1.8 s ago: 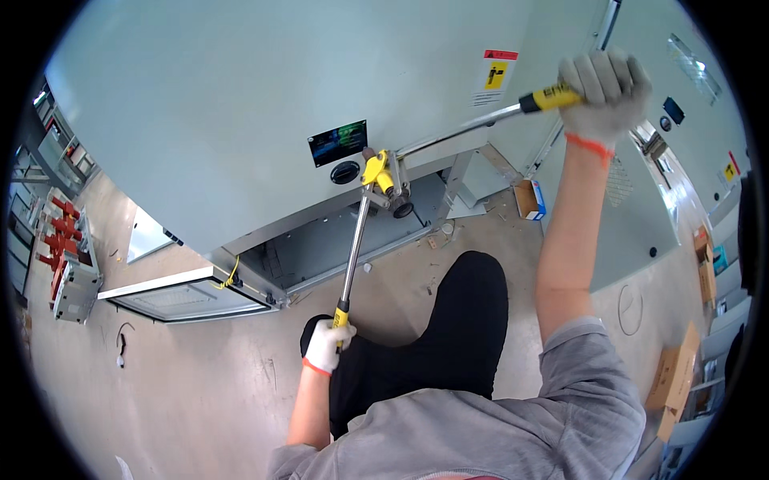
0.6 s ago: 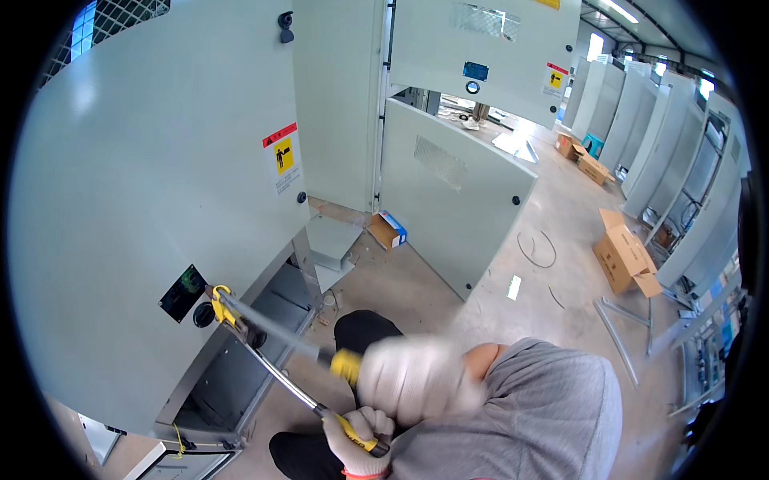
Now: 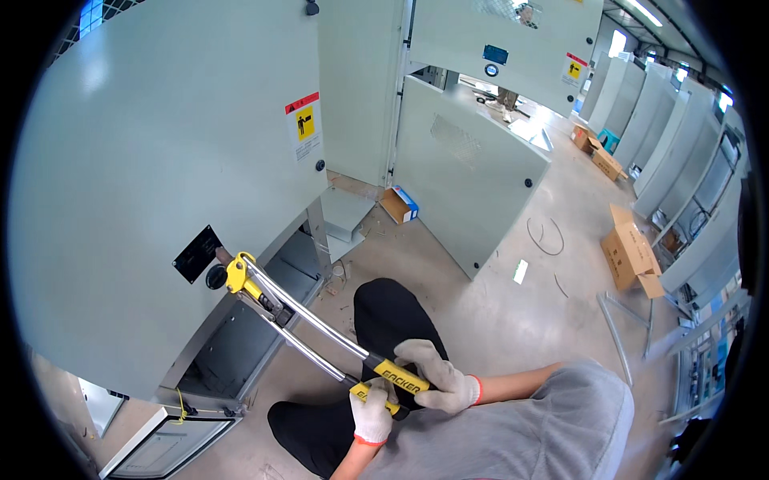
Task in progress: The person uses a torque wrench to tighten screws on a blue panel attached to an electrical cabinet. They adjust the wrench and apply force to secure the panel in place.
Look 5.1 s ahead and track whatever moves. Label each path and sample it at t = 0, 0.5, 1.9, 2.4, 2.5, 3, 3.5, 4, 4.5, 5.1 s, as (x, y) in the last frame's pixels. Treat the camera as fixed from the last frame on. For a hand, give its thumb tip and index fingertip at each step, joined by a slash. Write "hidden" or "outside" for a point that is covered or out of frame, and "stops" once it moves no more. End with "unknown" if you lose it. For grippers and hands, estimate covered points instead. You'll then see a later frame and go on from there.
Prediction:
yellow long-handled rivet gun: (246, 282) (305, 203) (372, 391) (366, 392) (366, 391) (373, 386) stops
small silver blind rivet: hidden hidden (323, 364) (334, 370) (338, 371) (341, 373) hidden hidden hidden hidden
left hand: (379, 384)/(390, 390) (264, 359)/(258, 363) (319, 363)/(324, 355) (330, 366)/(332, 358) (332, 368)/(335, 361) (337, 370)/(338, 363) (340, 365)/(340, 360) (342, 365)/(344, 361) (344, 368)/(347, 364) (341, 368)/(354, 370)
right hand: (418, 394)/(402, 355) (431, 236)/(440, 231) (434, 344)/(438, 339) (429, 344)/(433, 339) (429, 344)/(433, 339) (437, 347)/(442, 342) (441, 347)/(445, 342) (441, 347)/(445, 341) (442, 352)/(446, 347) (440, 357)/(444, 353)

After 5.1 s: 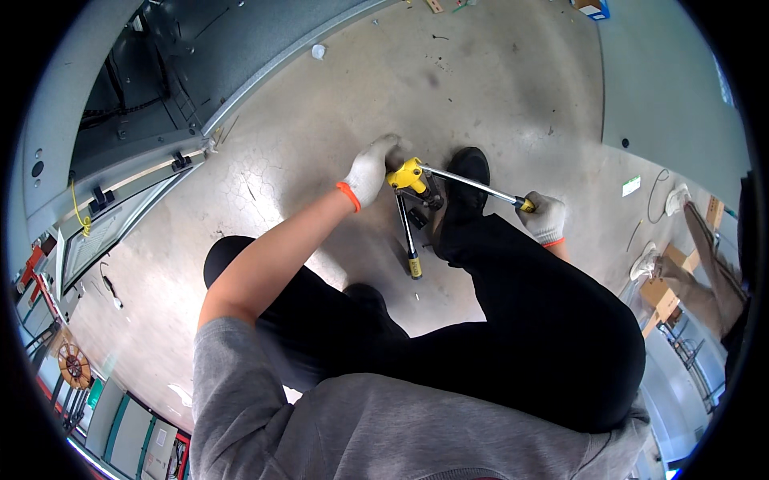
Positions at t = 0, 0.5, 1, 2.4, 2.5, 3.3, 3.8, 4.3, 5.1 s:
yellow long-handled rivet gun: (408, 178) (441, 133) (451, 66) outside hidden hidden hidden hidden hidden
left hand: (388, 134)/(405, 145) (421, 221)/(420, 195) (292, 145)/(282, 145) (225, 279)/(228, 288) (221, 281)/(223, 289) (208, 475)/(216, 470) outside (315, 453)/(297, 451) (215, 422)/(275, 446)
right hand: (519, 205)/(527, 204) (522, 190)/(529, 192) (581, 145)/(591, 146) (559, 102)/(592, 121) (555, 98)/(589, 117) unknown

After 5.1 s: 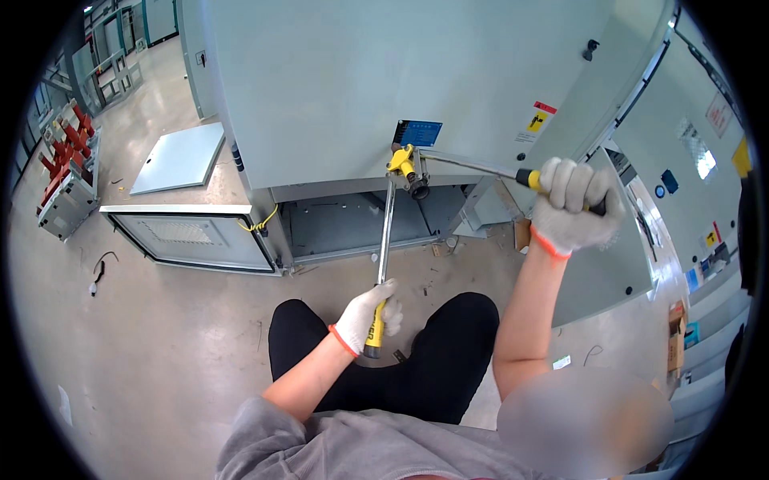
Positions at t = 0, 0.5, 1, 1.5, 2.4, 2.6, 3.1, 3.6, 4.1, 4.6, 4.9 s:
yellow long-handled rivet gun: (404, 166) (393, 177) (509, 138) (414, 270) (387, 321) (387, 320) (384, 320) (381, 321) (378, 323) (376, 326) (377, 330)
small silver blind rivet: hidden hidden hidden hidden (371, 291) (372, 291) (370, 282) (374, 286) (369, 292) (381, 281) (387, 276)
left hand: (388, 277)/(381, 312) (426, 305)/(424, 325) (390, 247)/(381, 252) (353, 308)/(345, 311) (368, 292)/(376, 286) (369, 293)/(374, 287) (371, 284)/(376, 283) (372, 290)/(380, 285) (371, 287)/(377, 287) (373, 285)/(375, 288) (370, 275)/(377, 280)
right hand: (607, 191)/(590, 208) (447, 367)/(448, 354) (510, 235)/(510, 236) (475, 300)/(480, 299) (460, 326)/(467, 327) stops

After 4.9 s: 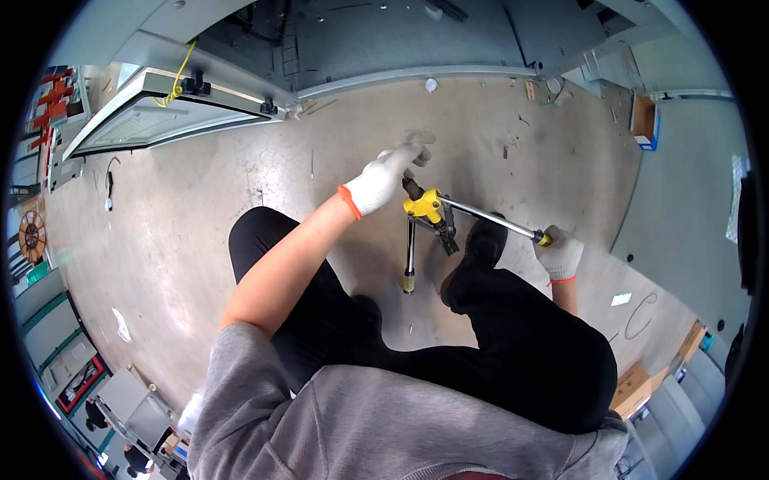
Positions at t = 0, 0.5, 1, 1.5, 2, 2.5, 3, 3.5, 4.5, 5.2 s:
yellow long-handled rivet gun: (424, 208) (478, 158) (520, 143) (585, 134) outside outside hidden hidden hidden hidden
small silver blind rivet: (450, 127) (468, 111) (542, 94) (635, 70) hidden hidden hidden hidden hidden hidden
left hand: (413, 137)/(429, 140) (426, 203)/(426, 191) (361, 134)/(347, 135) (403, 179)/(392, 181) (356, 182)/(338, 199) (350, 196)/(337, 209) outside/(318, 464) (155, 212)/(164, 210) (378, 247)/(389, 233) unknown
right hand: (539, 232)/(548, 238) (540, 220)/(545, 225) (606, 226)/(612, 232) (602, 222)/(605, 237) (661, 214)/(657, 220) (670, 217)/(663, 222) unknown

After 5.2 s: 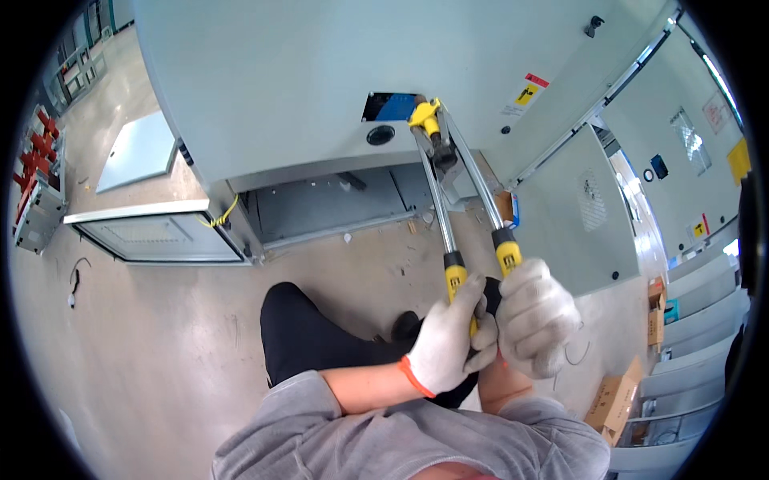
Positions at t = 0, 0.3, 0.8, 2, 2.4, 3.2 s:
yellow long-handled rivet gun: (427, 120) (433, 121) (421, 121) (626, 138) (593, 211) (631, 309)
left hand: (474, 276)/(479, 309) (411, 295)/(398, 312) (389, 261)/(402, 300) (465, 322)/(452, 316) (397, 187)/(374, 173) (551, 150)/(547, 138)
right hand: (536, 333)/(521, 345) (669, 144)/(665, 174) (689, 105)/(681, 133) (477, 321)/(469, 307) (591, 318)/(593, 330) (533, 334)/(525, 334)

